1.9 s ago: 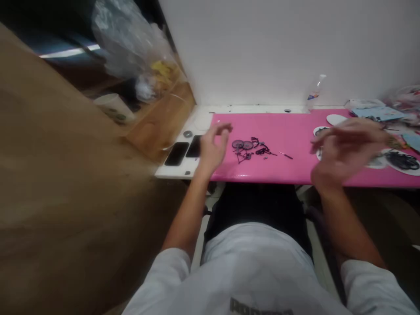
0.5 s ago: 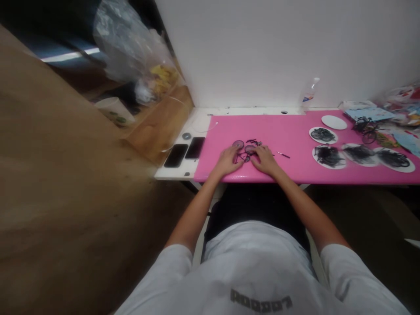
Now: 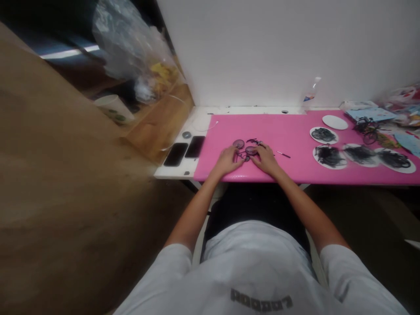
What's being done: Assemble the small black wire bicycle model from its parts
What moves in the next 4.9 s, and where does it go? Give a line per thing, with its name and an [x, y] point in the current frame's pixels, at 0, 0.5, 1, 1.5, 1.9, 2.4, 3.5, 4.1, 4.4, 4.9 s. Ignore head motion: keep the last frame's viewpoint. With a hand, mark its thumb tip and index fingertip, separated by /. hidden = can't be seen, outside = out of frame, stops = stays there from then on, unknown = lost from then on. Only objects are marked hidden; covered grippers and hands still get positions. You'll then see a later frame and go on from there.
small spoked bicycle wheel: [251, 151] [254, 148] [260, 147] [260, 145] [260, 145] [260, 145] [260, 149] [262, 146] stops
left hand: [243, 160]/[241, 152] [244, 160]/[241, 153] [244, 161]/[242, 153] [244, 161]/[242, 152] [244, 160]/[241, 150] [239, 154]/[238, 148] stops
right hand: [251, 157]/[251, 151] [256, 151]/[254, 143] [259, 150]/[259, 142] [259, 150]/[259, 143] [266, 149]/[265, 146] [266, 152]/[264, 147] [263, 154]/[262, 153] [269, 148]/[269, 147] [266, 155]/[264, 151] [265, 153]/[265, 150]

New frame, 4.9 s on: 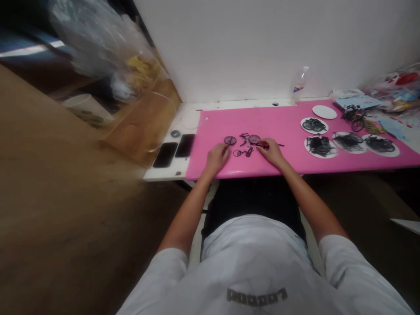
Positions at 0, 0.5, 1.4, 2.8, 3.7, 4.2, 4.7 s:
black wire bicycle frame: hidden hidden hidden hidden [224, 145] [219, 137] [231, 138]
thin black bicycle fork: [261, 144] [261, 144] [258, 146] [257, 146] [255, 146] [258, 145] [256, 135]
left hand: [229, 149]/[229, 147] [229, 149]/[229, 147] [228, 149]/[229, 147] [228, 149]/[228, 147] [226, 146]/[226, 147] [219, 135]/[218, 139] [231, 136]/[232, 141]
right hand: [258, 147]/[257, 143] [260, 146]/[261, 142] [265, 141]/[263, 140] [266, 145]/[258, 144] [262, 145]/[257, 146] [266, 145]/[261, 141] [260, 138]/[258, 136]

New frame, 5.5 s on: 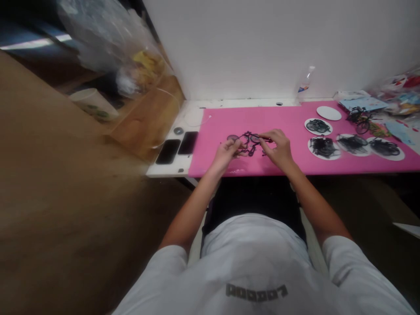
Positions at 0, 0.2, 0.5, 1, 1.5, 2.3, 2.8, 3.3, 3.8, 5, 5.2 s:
black wire bicycle frame: [242, 143] [243, 143] [243, 144] [245, 148] [245, 149] [247, 150] [244, 148] [241, 145] stops
thin black bicycle fork: [256, 136] [256, 137] [256, 136] [253, 141] [254, 151] [255, 156] [252, 157] [250, 155] [252, 155] [249, 153] [249, 152]
left hand: [243, 138]/[241, 145] [242, 139]/[241, 144] [244, 140]/[243, 146] [249, 146]/[247, 151] [246, 147]/[248, 148] [247, 146]/[246, 150] [244, 141]/[244, 146] [250, 145]/[251, 150] stops
right hand: [260, 139]/[256, 137] [259, 139]/[256, 138] [260, 139]/[256, 138] [256, 142]/[254, 139] [254, 144]/[251, 142] [254, 146]/[255, 149] [254, 145]/[253, 149] [254, 146]/[251, 147] [254, 145]/[252, 147] [253, 148]/[250, 150] [252, 149]/[249, 150]

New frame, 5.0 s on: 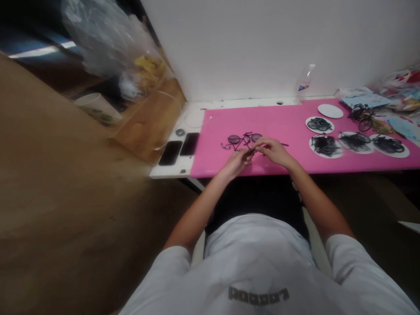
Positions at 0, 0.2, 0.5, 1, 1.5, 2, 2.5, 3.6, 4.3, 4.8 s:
black wire bicycle frame: [240, 144] [240, 144] [235, 143] [217, 134] [223, 135] [233, 139] [236, 140] stops
thin black bicycle fork: [250, 153] [250, 152] [255, 147] [259, 144] [259, 144] [254, 146] [250, 148] stops
left hand: [251, 146]/[255, 151] [250, 146]/[253, 152] [246, 144]/[249, 151] [227, 135]/[232, 140] [233, 135]/[236, 142] [241, 139]/[244, 146] [245, 142]/[248, 148] stops
right hand: [254, 148]/[251, 150] [253, 149]/[250, 149] [258, 147]/[255, 148] [264, 150]/[261, 152] [264, 145]/[261, 143] [253, 148]/[254, 141] [250, 151]/[253, 141] [248, 153]/[252, 146] stops

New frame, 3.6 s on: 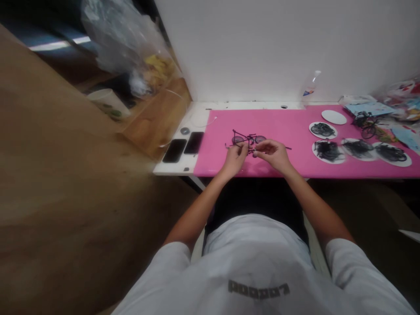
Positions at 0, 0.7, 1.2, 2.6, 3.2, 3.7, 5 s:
black wire bicycle frame: [241, 140] [243, 141] [242, 141] [238, 142] [240, 143] [244, 148] [244, 149]
left hand: [248, 144]/[251, 149] [248, 147]/[252, 151] [248, 145]/[252, 151] [259, 152]/[251, 150] [254, 152]/[248, 149] [255, 158]/[249, 144] [257, 155]/[254, 151]

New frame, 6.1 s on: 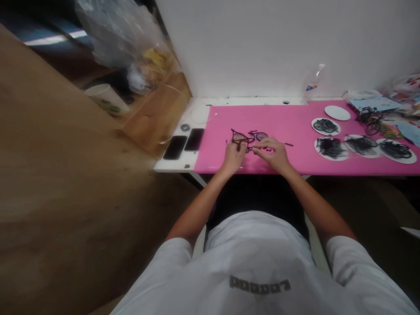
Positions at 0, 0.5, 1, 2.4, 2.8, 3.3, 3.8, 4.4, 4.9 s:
black wire bicycle frame: [240, 139] [242, 140] [239, 138] [252, 147] [252, 146] [249, 139] [247, 140] [244, 140] [232, 137]
thin black bicycle fork: [251, 148] [252, 148] [255, 147] [266, 145] [267, 145] [261, 148] [259, 150] [258, 150] [245, 145]
left hand: [246, 140]/[250, 142] [247, 143]/[252, 143] [250, 140]/[251, 146] [253, 147]/[256, 145] [250, 144]/[255, 142] [251, 144]/[251, 137] [258, 148]/[260, 142] [255, 145]/[257, 144] [240, 137]/[243, 137]
right hand: [252, 149]/[253, 148] [251, 152]/[250, 149] [251, 150]/[250, 148] [265, 138]/[263, 134] [266, 138]/[264, 133] [263, 142]/[263, 138] [262, 143]/[262, 139] [262, 143]/[260, 140] [265, 147]/[262, 145]

